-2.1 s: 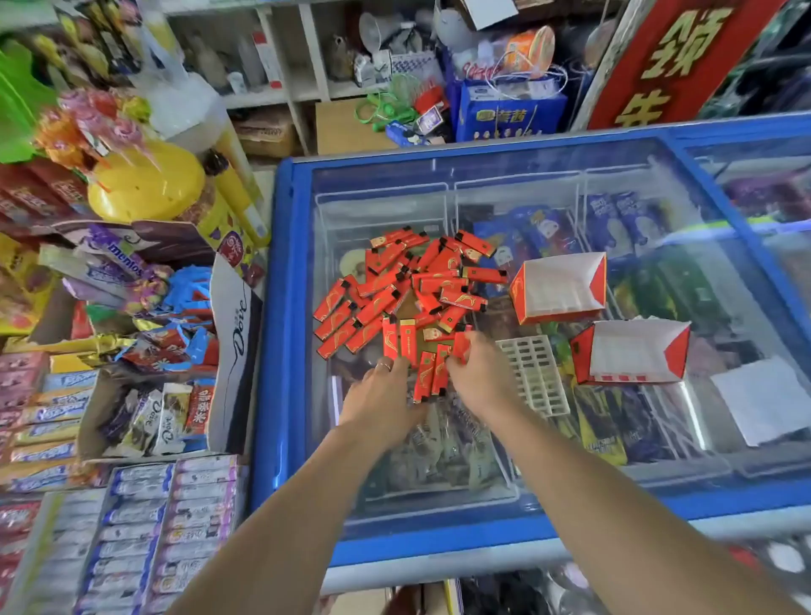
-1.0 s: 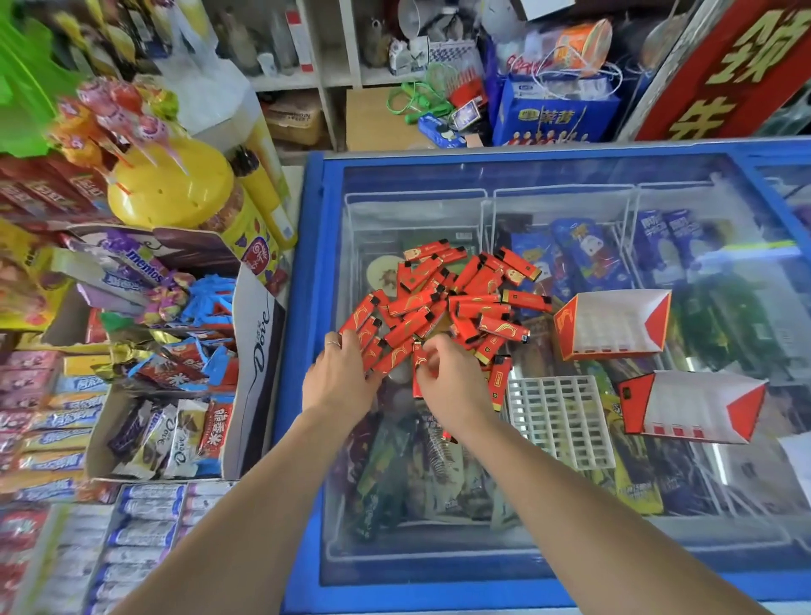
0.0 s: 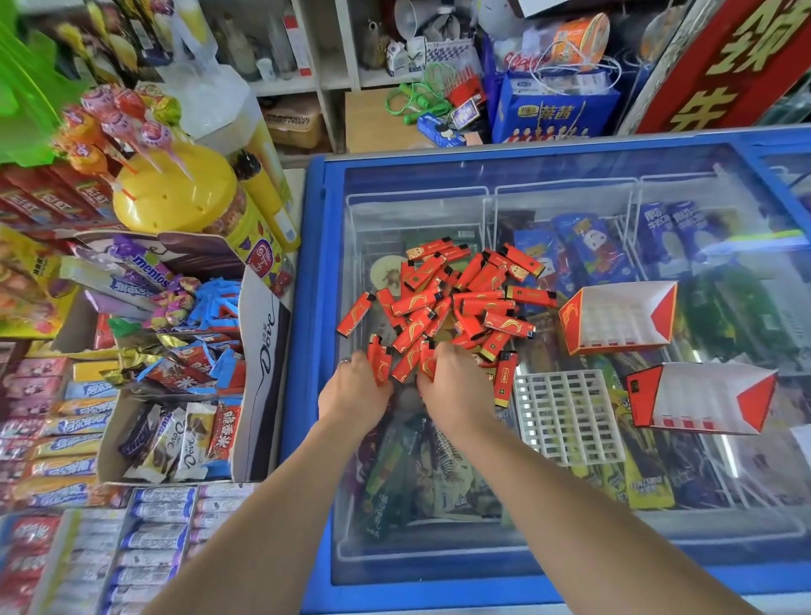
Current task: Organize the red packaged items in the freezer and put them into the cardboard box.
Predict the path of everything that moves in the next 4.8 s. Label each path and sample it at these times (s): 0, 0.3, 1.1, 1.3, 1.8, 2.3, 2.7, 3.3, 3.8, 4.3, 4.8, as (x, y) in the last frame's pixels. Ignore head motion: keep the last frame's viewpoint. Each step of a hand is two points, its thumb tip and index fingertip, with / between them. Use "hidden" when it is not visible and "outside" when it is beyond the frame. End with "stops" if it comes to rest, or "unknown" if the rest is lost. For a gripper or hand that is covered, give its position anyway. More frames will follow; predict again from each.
bunch of red lighters: (427, 359) (422, 364) (450, 371) (453, 377) (499, 381) (547, 383) (643, 410) (747, 405) (719, 395) (751, 386) (780, 387)
bunch of red lighters: (379, 360) (381, 363) (426, 356) (422, 357) (413, 358) (422, 355) (618, 400) (650, 363) (647, 363) (632, 353) (663, 357)
left hand: (385, 376)/(365, 370) (389, 383)/(364, 372) (438, 368)/(429, 365) (464, 383)/(453, 373) (421, 368)/(390, 356) (424, 377)/(417, 361) (644, 418)/(646, 431) (663, 368)/(666, 376) (652, 368)/(657, 382) (647, 366)/(641, 367) (692, 370)/(660, 373)
right hand: (420, 366)/(438, 353) (424, 374)/(433, 367) (443, 352)/(433, 352) (446, 352)/(446, 350) (487, 366)/(493, 365) (528, 367)/(537, 364) (632, 390)/(626, 390) (745, 395)/(727, 370) (719, 389)/(704, 374) (741, 378)/(753, 372) (761, 379)/(782, 376)

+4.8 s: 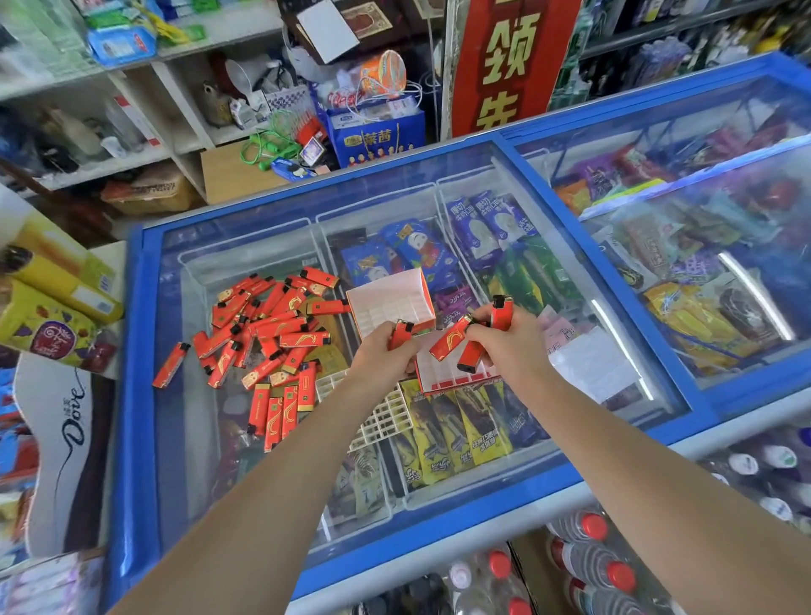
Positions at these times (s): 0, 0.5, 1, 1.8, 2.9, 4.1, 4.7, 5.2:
bunch of red lighters: (475, 334) (469, 338) (445, 324) (370, 282) (363, 291) (390, 261) (373, 286) (374, 286)
bunch of red lighters: (402, 334) (392, 339) (390, 337) (330, 298) (334, 289) (335, 282) stops
left hand: (419, 338)/(408, 346) (410, 348)/(406, 347) (412, 349)/(409, 346) (346, 296)/(339, 292) (348, 299)/(345, 300) (354, 286)/(349, 292) stops
right hand: (465, 331)/(471, 325) (458, 332)/(462, 321) (436, 320)/(434, 310) (375, 288)/(365, 288) (367, 289)/(359, 291) (387, 267)/(381, 266) (378, 286)/(374, 286) (381, 290)/(367, 280)

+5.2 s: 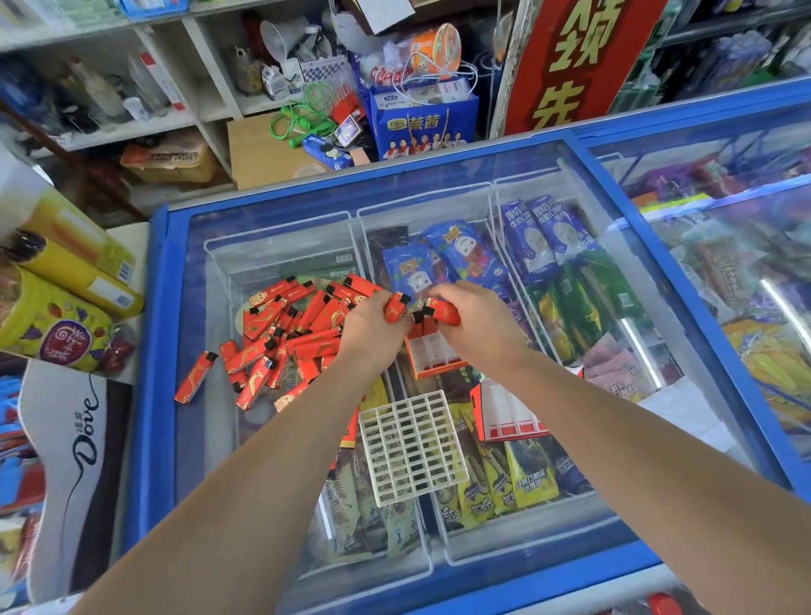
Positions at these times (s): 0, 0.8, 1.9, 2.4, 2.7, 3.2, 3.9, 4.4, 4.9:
bunch of red lighters: (437, 313) (461, 309) (441, 317) stops
bunch of red lighters: (395, 307) (415, 303) (413, 302) (415, 300) (443, 283) (467, 308) stops
left hand: (407, 314)/(406, 316) (422, 309)/(426, 302) (424, 311)/(424, 305) (427, 308)/(424, 302) (441, 296)/(444, 285) (428, 305)/(434, 284) (407, 319)/(428, 301) (407, 322)/(426, 292) (257, 373)/(243, 362)
right hand: (445, 318)/(429, 304) (458, 313)/(451, 305) (463, 316)/(453, 309) (472, 305)/(458, 296) (464, 286)/(453, 262) (483, 306)/(481, 293) (483, 313)/(468, 302) (486, 312)/(473, 291) (333, 352)/(327, 343)

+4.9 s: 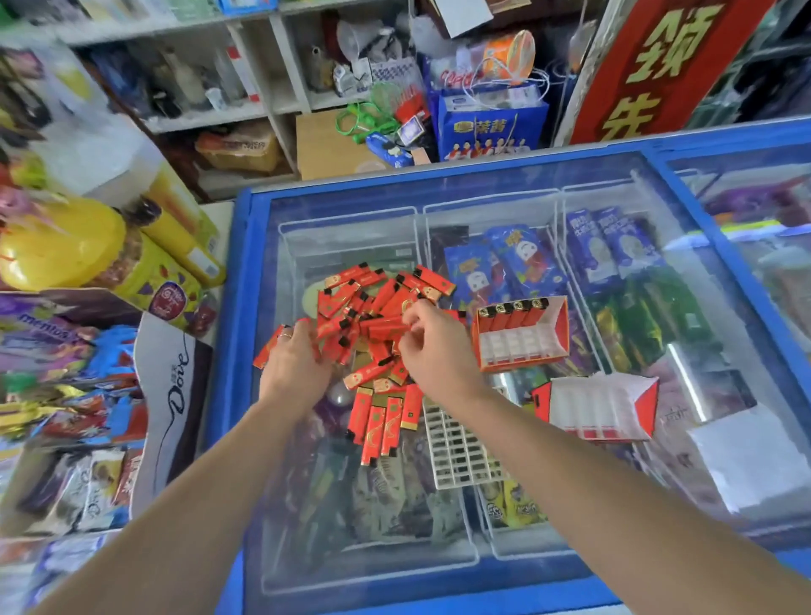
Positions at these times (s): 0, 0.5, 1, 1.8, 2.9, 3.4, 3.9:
bunch of red lighters: (332, 342) (323, 355) (274, 333) (298, 317) (458, 280) (485, 293) (481, 297)
bunch of red lighters: hidden hidden (315, 304) (346, 308) (550, 295) (576, 301) (558, 304)
left hand: (331, 348)/(317, 338) (326, 366)/(310, 356) (273, 346)/(259, 346) (298, 321)/(285, 319) (471, 288)/(455, 294) (502, 302)/(477, 310) (495, 304)/(470, 303)
right hand: (411, 335)/(405, 326) (349, 378)/(345, 357) (322, 337)/(301, 306) (344, 305)/(345, 292) (532, 299)/(532, 295) (594, 300)/(585, 292) (575, 298)/(562, 286)

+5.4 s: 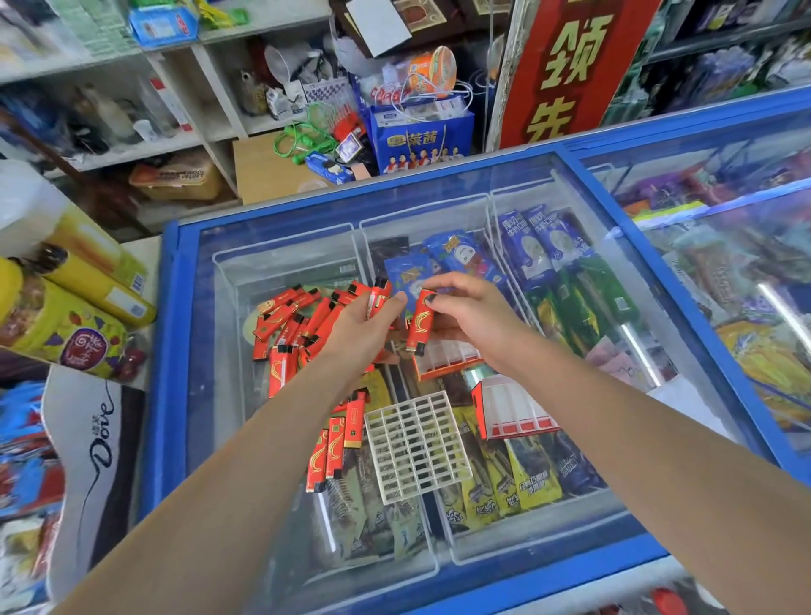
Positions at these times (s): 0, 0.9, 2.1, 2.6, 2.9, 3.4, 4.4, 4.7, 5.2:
bunch of red lighters: (378, 299) (381, 309) (389, 313) (385, 307) (384, 294) (399, 295) (387, 311) (392, 314) (394, 314)
left hand: (405, 290)/(400, 304) (406, 320)/(398, 320) (405, 328)/(400, 328) (405, 317)/(399, 316) (401, 290)/(396, 297) (417, 306)/(419, 305) (406, 310)/(390, 311) (406, 323)/(397, 320) (406, 324)/(399, 327)
right hand: (427, 303)/(421, 291) (429, 327)/(436, 325) (433, 336)/(417, 326) (431, 337)/(424, 330) (445, 317)/(435, 310) (429, 317)/(423, 299) (458, 320)/(447, 300) (454, 325)/(438, 318) (456, 331)/(442, 326)

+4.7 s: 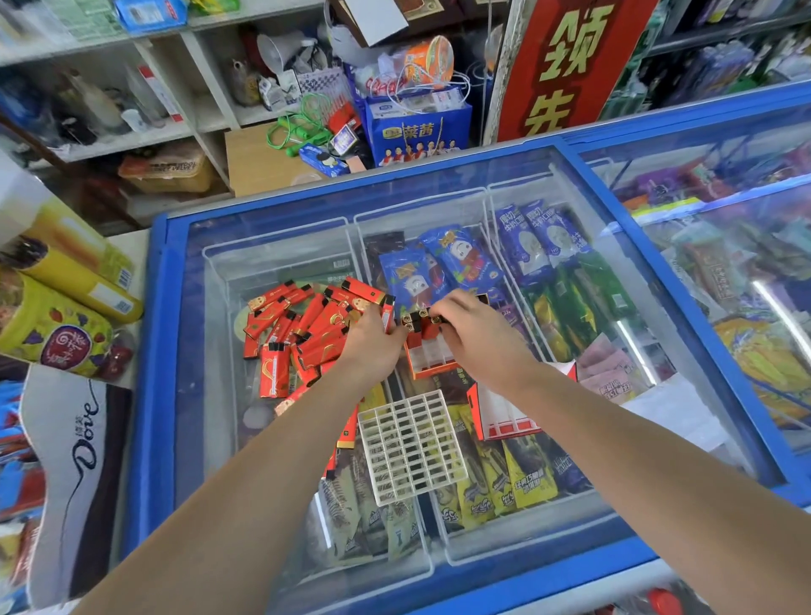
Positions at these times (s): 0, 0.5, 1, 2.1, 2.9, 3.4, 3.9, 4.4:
bunch of red lighters: (387, 311) (388, 311) (430, 295) (457, 311) (447, 321) (442, 323) hidden hidden
left hand: (401, 321)/(392, 318) (401, 321)/(394, 325) (435, 298)/(445, 317) (414, 299)/(416, 288) (391, 336)/(408, 311) (391, 342)/(409, 309) (295, 360)/(294, 340) (330, 351)/(322, 323)
right hand: (450, 323)/(433, 316) (452, 329)/(438, 323) (464, 296)/(442, 272) (472, 303)/(469, 291) (470, 315)/(461, 312) (472, 328)/(453, 314) (393, 326)/(383, 317) (362, 367)/(365, 347)

